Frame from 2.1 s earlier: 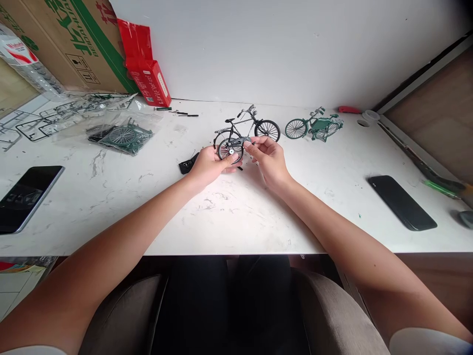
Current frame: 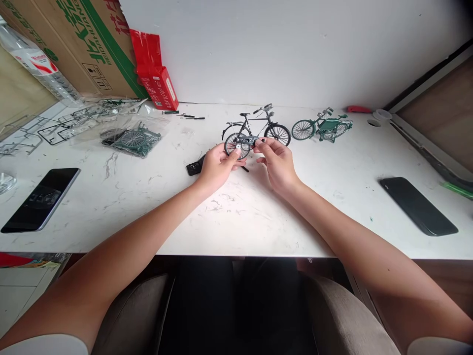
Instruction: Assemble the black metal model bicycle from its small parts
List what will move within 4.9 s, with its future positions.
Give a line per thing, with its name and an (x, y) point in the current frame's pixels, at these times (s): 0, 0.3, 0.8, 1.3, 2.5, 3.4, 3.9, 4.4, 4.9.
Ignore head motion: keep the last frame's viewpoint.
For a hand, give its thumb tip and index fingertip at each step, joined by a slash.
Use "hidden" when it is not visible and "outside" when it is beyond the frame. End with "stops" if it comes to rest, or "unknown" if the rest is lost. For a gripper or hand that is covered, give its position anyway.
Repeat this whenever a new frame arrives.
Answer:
black model bicycle: (255, 133) (255, 134) (259, 132) (262, 131) (258, 137) (246, 159) stops
left hand: (244, 147)/(241, 151) (244, 147)/(238, 151) (246, 146)/(238, 148) (247, 151)/(240, 151) (247, 148)/(243, 153) (243, 154)/(240, 162) (246, 156)/(241, 164) stops
right hand: (255, 137)/(258, 146) (255, 137)/(258, 148) (263, 135)/(266, 143) (266, 137)/(268, 145) (254, 135)/(260, 148) (247, 151)/(242, 150) (246, 161)/(237, 155) (244, 159)/(239, 155) (247, 152)/(248, 158)

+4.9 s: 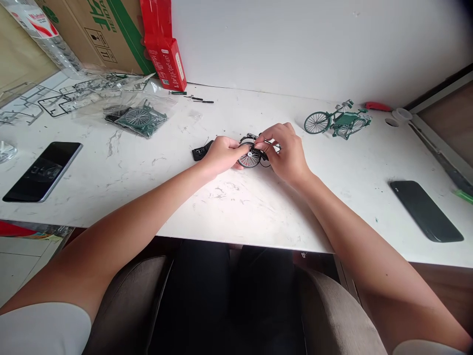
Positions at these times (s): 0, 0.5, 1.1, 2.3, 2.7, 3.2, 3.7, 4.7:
right hand: (257, 140)/(257, 147) (262, 155)/(255, 145) (258, 156)/(256, 160) (254, 152)/(248, 150) (255, 154)/(253, 146) (255, 145)/(251, 144) (254, 150)/(251, 143) (257, 145)/(250, 143)

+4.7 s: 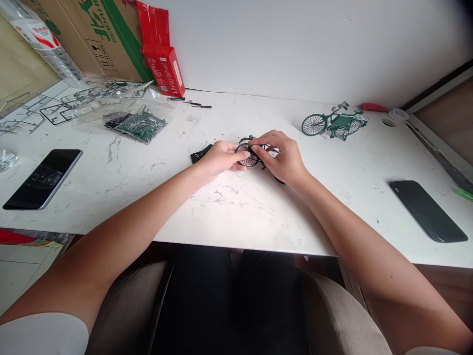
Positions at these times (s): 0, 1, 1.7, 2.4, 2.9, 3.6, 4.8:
black model bicycle: (256, 153) (255, 151) (253, 150) (255, 144) (261, 136) (257, 129) (255, 130)
left hand: (252, 152)/(253, 153) (249, 152)/(252, 151) (248, 151)/(251, 149) (246, 147)/(248, 143) (251, 142)/(250, 133) (247, 141)/(251, 133) (245, 140)/(250, 131)
right hand: (254, 148)/(248, 146) (253, 155)/(252, 146) (254, 160)/(250, 142) (255, 155)/(249, 142) (260, 144)/(256, 129) (257, 139)/(259, 140) (259, 138)/(261, 138)

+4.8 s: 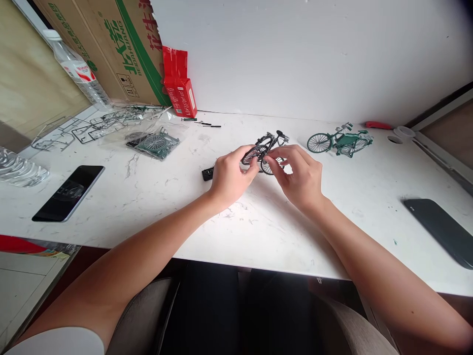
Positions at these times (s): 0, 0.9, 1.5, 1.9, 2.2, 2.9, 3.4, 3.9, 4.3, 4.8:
left hand: (254, 159)/(259, 151) (258, 156)/(257, 148) (256, 157)/(255, 151) (257, 156)/(257, 150) (256, 157)/(256, 150) (260, 160)/(261, 151) (260, 159)/(262, 153) (262, 160)/(262, 154) (263, 160)/(262, 155) (269, 169)/(266, 142)

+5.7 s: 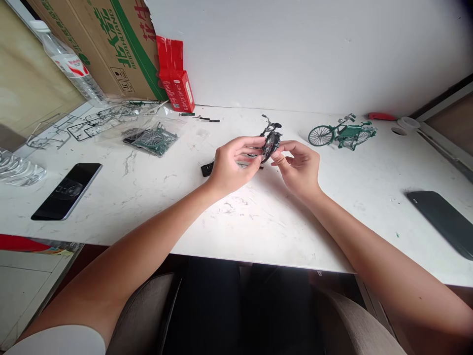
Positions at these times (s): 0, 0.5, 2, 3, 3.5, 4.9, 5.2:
black model bicycle: (270, 141) (263, 144) (260, 149) (264, 141) (255, 135) (255, 144) (256, 146)
left hand: (265, 157)/(266, 142) (261, 156)/(267, 151) (251, 157)/(248, 143) (267, 157)/(264, 150) (253, 138)/(262, 145) (268, 168)/(261, 140) (267, 165)/(262, 142)
right hand: (270, 153)/(273, 156) (272, 151)/(274, 154) (275, 151)/(264, 145) (282, 149)/(270, 148) (273, 153)/(266, 153) (264, 158)/(263, 160) (265, 158)/(263, 158)

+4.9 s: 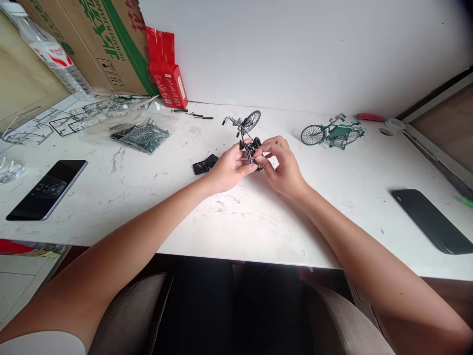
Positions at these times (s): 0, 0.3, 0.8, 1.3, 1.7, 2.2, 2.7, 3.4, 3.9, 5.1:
black model bicycle: (248, 142) (248, 143) (249, 144) (251, 142) (251, 145) (250, 143) (253, 138) (238, 139) (212, 122) (181, 112)
small black screwdriver: (248, 164) (248, 164) (248, 164) (248, 164) (248, 164) (248, 164) (248, 164) (248, 164) (248, 164) (203, 147)
left hand: (259, 166)/(254, 138) (259, 163)/(255, 140) (259, 155)/(257, 142) (261, 151)/(256, 140) (255, 141)/(255, 144) (257, 148)/(252, 144) (260, 149)/(248, 165) (257, 144)/(254, 147) (227, 126)/(226, 126) (199, 115)/(193, 109)
right hand: (256, 156)/(255, 158) (256, 155)/(255, 156) (255, 155)/(255, 155) (256, 154)/(256, 155) (249, 165)/(253, 149) (260, 151)/(261, 146) (270, 138)/(273, 145) (258, 148)/(259, 152) (237, 176)/(234, 161) (217, 148)/(211, 150)

